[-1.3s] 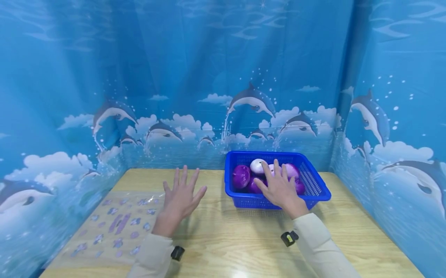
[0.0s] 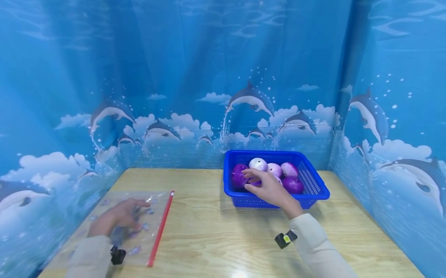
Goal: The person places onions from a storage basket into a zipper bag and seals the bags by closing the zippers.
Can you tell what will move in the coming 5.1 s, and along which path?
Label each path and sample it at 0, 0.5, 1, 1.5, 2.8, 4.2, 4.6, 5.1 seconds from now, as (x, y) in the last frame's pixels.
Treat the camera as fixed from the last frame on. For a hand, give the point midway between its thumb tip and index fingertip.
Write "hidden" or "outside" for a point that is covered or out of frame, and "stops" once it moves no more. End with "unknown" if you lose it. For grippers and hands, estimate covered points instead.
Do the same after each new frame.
clear zipper bag with red zip: (136, 235) (135, 235) (134, 233) (139, 222) (169, 209) (176, 214) (182, 219) (189, 224)
left hand: (146, 216) (143, 220) (139, 219) (141, 205) (167, 192) (169, 191) (186, 189) (210, 188)
right hand: (243, 180) (244, 181) (243, 180) (240, 180) (216, 191) (214, 202) stops

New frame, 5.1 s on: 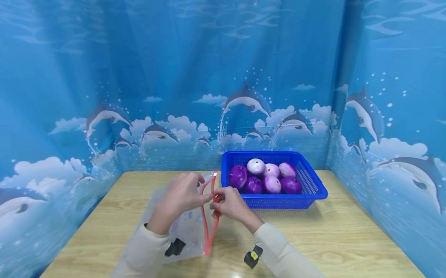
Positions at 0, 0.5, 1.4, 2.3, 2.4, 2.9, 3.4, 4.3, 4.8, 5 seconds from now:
clear zipper bag with red zip: (187, 226) (187, 224) (186, 217) (183, 213) (183, 213) (179, 211) (177, 209) (174, 210) (177, 211) (177, 212)
left hand: (207, 190) (199, 192) (196, 185) (187, 182) (186, 183) (179, 178) (176, 176) (170, 174) (173, 179) (173, 181)
right hand: (209, 204) (210, 204) (211, 199) (207, 194) stops

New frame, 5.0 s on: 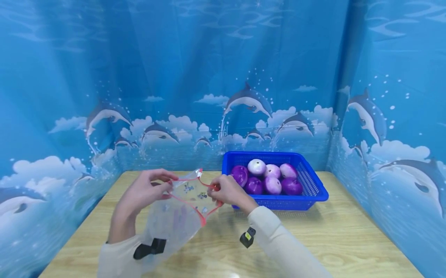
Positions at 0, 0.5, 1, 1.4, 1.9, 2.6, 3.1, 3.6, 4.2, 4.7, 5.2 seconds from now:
right hand: (208, 196) (207, 195) (207, 194) (207, 194) (206, 189) (234, 172) (236, 172) (237, 172) (237, 176) (233, 179) (235, 181)

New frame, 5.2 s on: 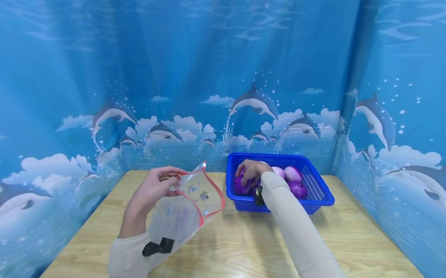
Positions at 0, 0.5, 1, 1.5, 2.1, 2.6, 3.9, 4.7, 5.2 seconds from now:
dark purple onion: (242, 185) (244, 183) (244, 181) (244, 179) (245, 171) (241, 167) (224, 172) (216, 178) (212, 186)
right hand: (239, 183) (241, 180) (241, 178) (242, 176) (243, 166) (235, 163) (218, 169) (208, 175) (203, 182)

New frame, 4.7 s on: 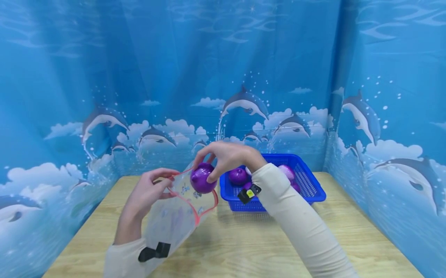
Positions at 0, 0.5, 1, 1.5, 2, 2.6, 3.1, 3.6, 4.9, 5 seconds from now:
dark purple onion: (203, 178) (199, 186) (198, 189) (158, 223) (161, 227) stops
right hand: (200, 177) (195, 184) (193, 188) (199, 175) (215, 170) (228, 170) (242, 173) (255, 177) (265, 185) (266, 185)

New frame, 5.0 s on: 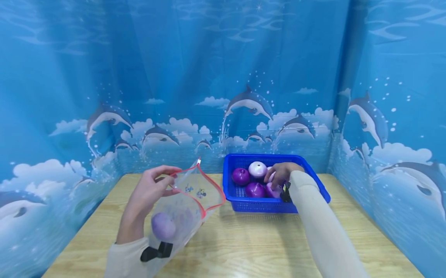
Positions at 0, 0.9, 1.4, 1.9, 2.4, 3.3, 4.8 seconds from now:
pale pink-purple onion: (274, 189) (267, 190) (263, 190) (262, 189) (263, 185) (257, 176) (240, 170)
right hand: (269, 185) (264, 185) (259, 186) (257, 185) (257, 178) (251, 171) (234, 163)

